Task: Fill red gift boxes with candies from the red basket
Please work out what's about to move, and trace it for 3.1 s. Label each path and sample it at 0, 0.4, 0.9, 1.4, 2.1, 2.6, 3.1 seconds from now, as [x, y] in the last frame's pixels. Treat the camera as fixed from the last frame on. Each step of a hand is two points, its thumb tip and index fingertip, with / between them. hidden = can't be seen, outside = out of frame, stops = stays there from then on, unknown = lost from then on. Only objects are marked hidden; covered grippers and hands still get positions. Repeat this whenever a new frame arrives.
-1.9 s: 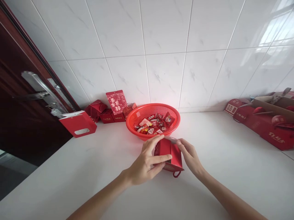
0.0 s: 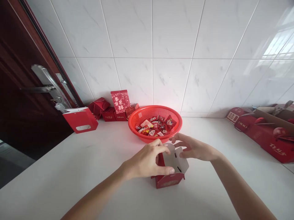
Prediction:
red gift box with cord handles: [169, 168] [163, 177] [162, 178] [160, 166] stops
left hand: [172, 172]/[170, 156] [142, 178]/[156, 159] [165, 201]/[157, 153] [158, 188]/[155, 156] [157, 140]/[161, 137] [154, 142]/[152, 136] [152, 129]/[157, 116]
right hand: [182, 154]/[171, 146] [181, 171]/[167, 159] [179, 177]/[165, 153] [173, 161]/[162, 141] [170, 121]/[169, 120] [163, 121]/[162, 120] [165, 119]/[164, 118]

